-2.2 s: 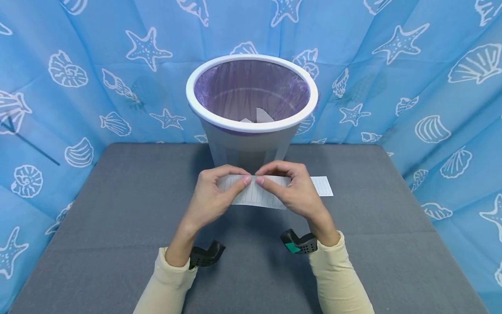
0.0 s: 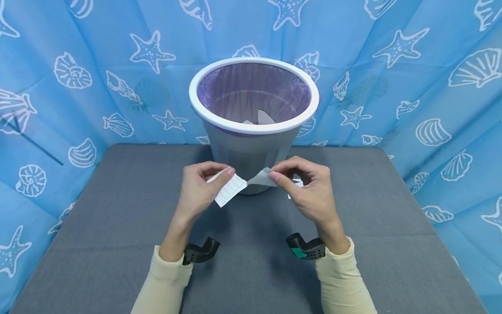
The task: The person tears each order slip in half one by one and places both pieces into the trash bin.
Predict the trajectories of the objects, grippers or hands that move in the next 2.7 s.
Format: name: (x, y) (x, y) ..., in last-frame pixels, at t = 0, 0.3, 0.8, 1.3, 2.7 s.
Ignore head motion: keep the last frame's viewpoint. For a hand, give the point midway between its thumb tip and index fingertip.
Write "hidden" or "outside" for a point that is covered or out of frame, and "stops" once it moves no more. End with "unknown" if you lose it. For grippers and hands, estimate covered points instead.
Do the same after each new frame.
white lined order slip: (245, 184) (224, 189) (206, 153) (212, 81) hidden
left hand: (238, 171) (230, 168) (209, 125) (219, 49) (259, 55)
right hand: (278, 174) (286, 173) (314, 138) (323, 62) (295, 61)

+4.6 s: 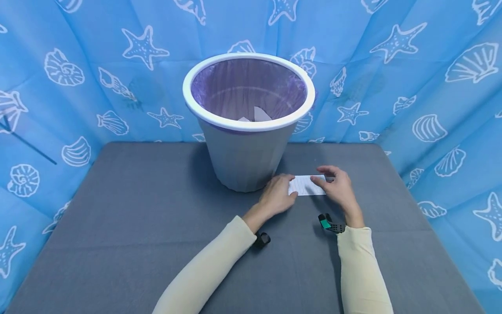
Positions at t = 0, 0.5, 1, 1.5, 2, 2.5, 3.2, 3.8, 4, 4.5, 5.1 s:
white lined order slip: (305, 185) (305, 186) (305, 190) (282, 191) (254, 187) (248, 187) (243, 193) (241, 189) (239, 188) (240, 187) (239, 182)
left hand: (300, 184) (299, 185) (301, 188) (282, 181) (256, 180) (249, 179) (248, 181) (245, 178) (244, 177) (241, 175) (235, 173)
right hand: (320, 174) (313, 185) (307, 184) (287, 184) (261, 181) (254, 179) (254, 181) (255, 179) (256, 178) (260, 175) (267, 169)

